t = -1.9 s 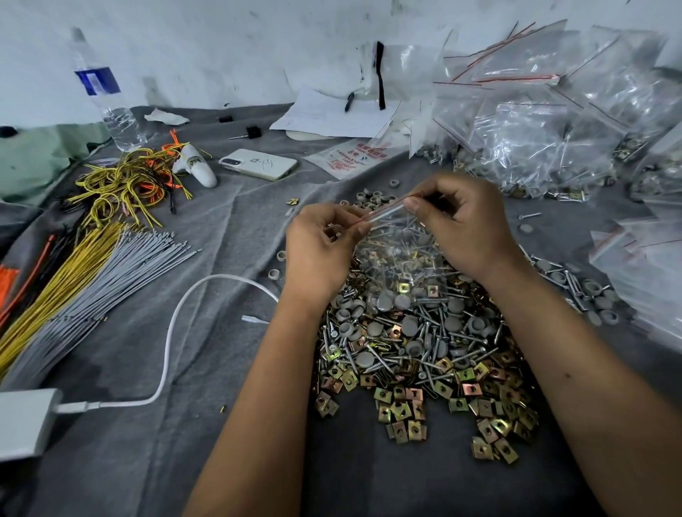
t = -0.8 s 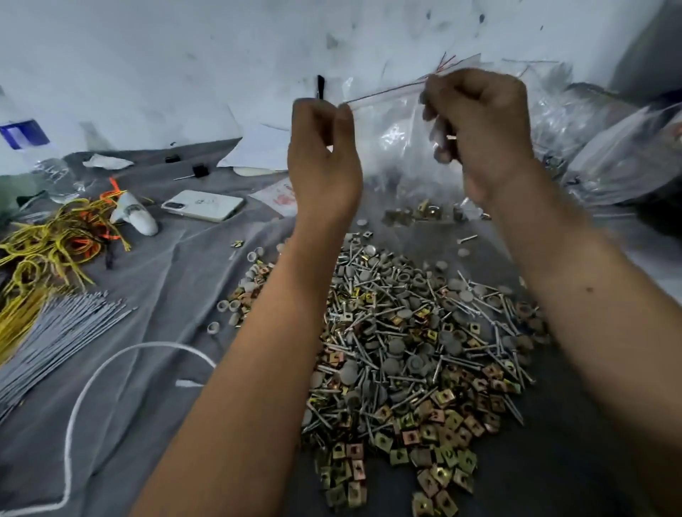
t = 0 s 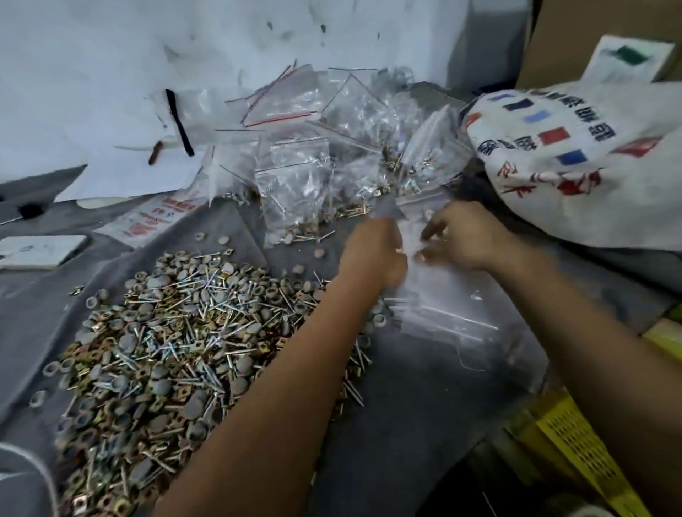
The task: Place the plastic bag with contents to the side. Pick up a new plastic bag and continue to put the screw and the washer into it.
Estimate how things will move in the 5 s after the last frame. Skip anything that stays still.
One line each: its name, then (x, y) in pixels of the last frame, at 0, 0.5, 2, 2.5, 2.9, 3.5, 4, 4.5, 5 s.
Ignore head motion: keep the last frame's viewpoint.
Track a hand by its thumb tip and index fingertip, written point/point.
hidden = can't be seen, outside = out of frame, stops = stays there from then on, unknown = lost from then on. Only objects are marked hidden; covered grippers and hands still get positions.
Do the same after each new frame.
small clear zip bag with red seal: (418, 247) (414, 211) (130, 306) (146, 294) (139, 290) outside (139, 328) (133, 313) (123, 321)
left hand: (392, 252)/(392, 251) (392, 193)/(380, 213) (129, 297)/(114, 303) (129, 304)/(114, 306) (107, 305)/(109, 317) outside (124, 339)/(129, 335) (141, 327)/(140, 328) (110, 327)/(108, 328)
right hand: (411, 262)/(425, 243) (439, 200)/(429, 193) (121, 323)/(140, 306) (158, 276)/(165, 282) (171, 275)/(174, 236) (143, 403)/(129, 381) (165, 345)/(159, 336) (156, 334)/(145, 322) (146, 325)/(142, 306)

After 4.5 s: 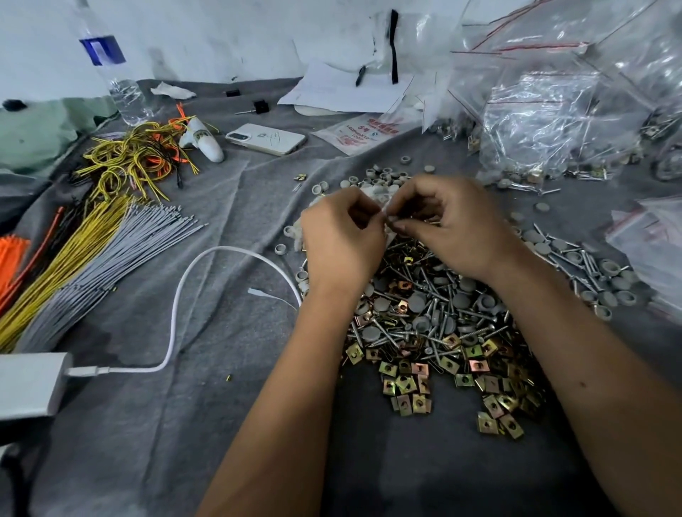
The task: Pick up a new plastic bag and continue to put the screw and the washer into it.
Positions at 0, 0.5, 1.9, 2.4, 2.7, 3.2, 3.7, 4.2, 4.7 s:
left hand: (376, 218)/(378, 218) (356, 209)/(364, 206) (368, 215)/(370, 215) (353, 210)/(358, 210) (360, 209)/(362, 211) (360, 208)/(362, 211) (355, 206)/(355, 209) (363, 203)/(360, 206) (356, 198)/(359, 197)
right hand: (394, 227)/(391, 212) (393, 215)/(397, 196) (384, 217)/(391, 206) (383, 263)/(389, 248) (393, 217)/(397, 204) (380, 250)/(389, 238) (381, 266)/(383, 255) (382, 219)/(381, 208) (391, 203)/(388, 181)

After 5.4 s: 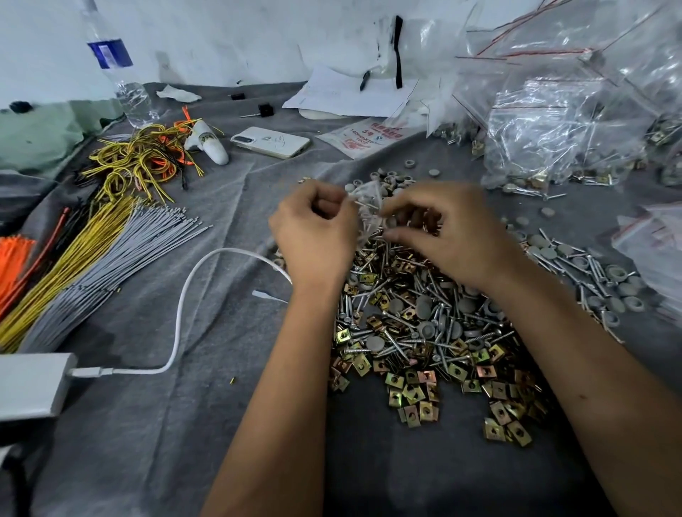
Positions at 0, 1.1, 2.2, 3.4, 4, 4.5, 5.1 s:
small clear zip bag with red seal: (367, 207) (320, 192) (371, 205) (378, 207) (370, 204) (366, 203) (382, 204)
left hand: (345, 205)/(349, 203) (299, 193)/(300, 195) (359, 206)/(362, 208) (364, 205)/(367, 207) (354, 198)/(354, 201) (349, 200)/(352, 202) (363, 201)/(364, 204)
right hand: (386, 236)/(381, 212) (375, 251)/(372, 243) (379, 210)/(377, 195) (404, 211)/(401, 194) (394, 222)/(403, 213) (406, 203)/(412, 211) (399, 202)/(406, 195)

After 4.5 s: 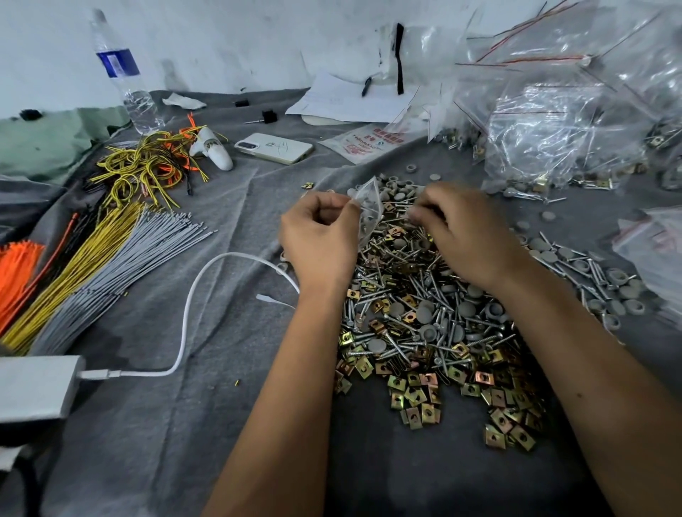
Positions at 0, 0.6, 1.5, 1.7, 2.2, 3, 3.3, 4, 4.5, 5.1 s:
small clear zip bag with red seal: (368, 208) (383, 209) (386, 211) (383, 211) (373, 208) (382, 210) (363, 206) (348, 202) (338, 198) (319, 195)
left hand: (351, 205)/(354, 207) (365, 206)/(366, 209) (373, 214)/(377, 216) (372, 211)/(375, 212) (357, 205)/(360, 207) (369, 210)/(371, 212) (349, 202)/(350, 205) (331, 200)/(332, 201) (321, 198)/(322, 201) (300, 199)/(303, 198)
right hand: (407, 208)/(413, 216) (400, 207)/(407, 200) (405, 198)/(399, 191) (395, 213)/(394, 204) (374, 265)/(397, 252) (401, 212)/(406, 199) (400, 233)/(386, 213) (403, 212)/(417, 226) (386, 206)/(382, 200) (410, 204)/(437, 235)

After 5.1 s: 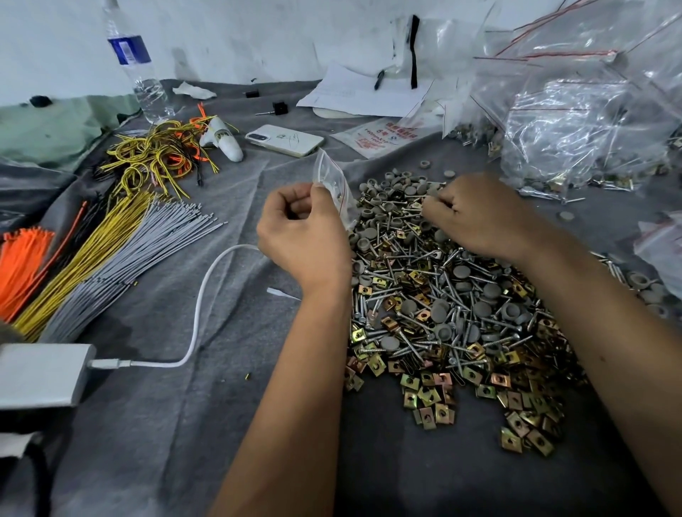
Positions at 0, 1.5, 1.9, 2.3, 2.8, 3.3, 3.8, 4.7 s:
small clear zip bag with red seal: (335, 189) (334, 190) (350, 193) (355, 196) (362, 198) (374, 194) (372, 200) (306, 243)
left hand: (315, 192)/(318, 192) (312, 194)/(316, 194) (332, 194)/(337, 196) (338, 195)/(342, 198) (347, 197)/(351, 197) (360, 197)/(364, 199) (359, 200)/(364, 202) (380, 218)/(386, 217)
right hand: (426, 201)/(452, 233) (371, 292)/(372, 284) (407, 234)/(401, 222) (401, 263)/(395, 251) (405, 218)/(408, 207) (374, 216)/(393, 195) (385, 210)/(377, 197) (388, 214)/(384, 199)

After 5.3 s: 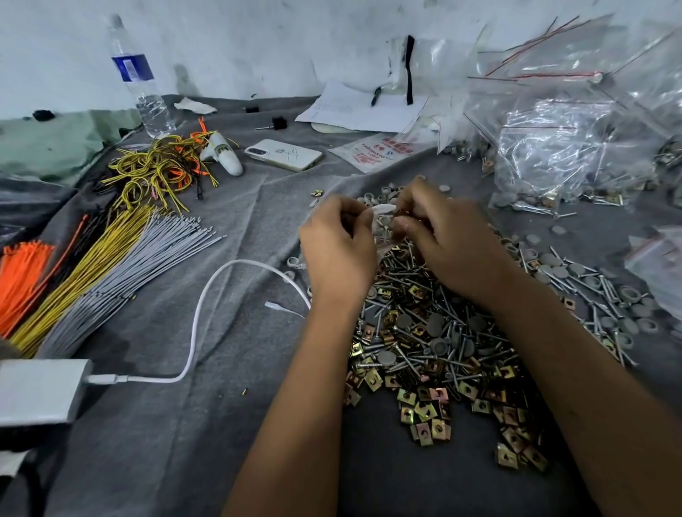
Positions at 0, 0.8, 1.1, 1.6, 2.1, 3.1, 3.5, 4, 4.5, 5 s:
small clear zip bag with red seal: (382, 220) (318, 183) (339, 197) (276, 177) (278, 190) (321, 242) (316, 245) (333, 207) (280, 194) (301, 248)
left hand: (364, 212)/(368, 214) (286, 191)/(288, 195) (312, 198)/(316, 201) (242, 186)/(249, 194) (247, 193)/(253, 198) (392, 219)/(396, 232) (390, 225)/(400, 229) (332, 215)/(333, 201) (258, 192)/(246, 177) (385, 240)/(381, 236)
right hand: (395, 219)/(399, 217) (374, 273)/(362, 257) (398, 235)/(391, 230) (392, 236)/(413, 251) (344, 242)/(324, 238) (414, 229)/(409, 217) (411, 235)/(406, 219) (395, 266)/(394, 245) (367, 269)/(362, 249) (401, 213)/(400, 218)

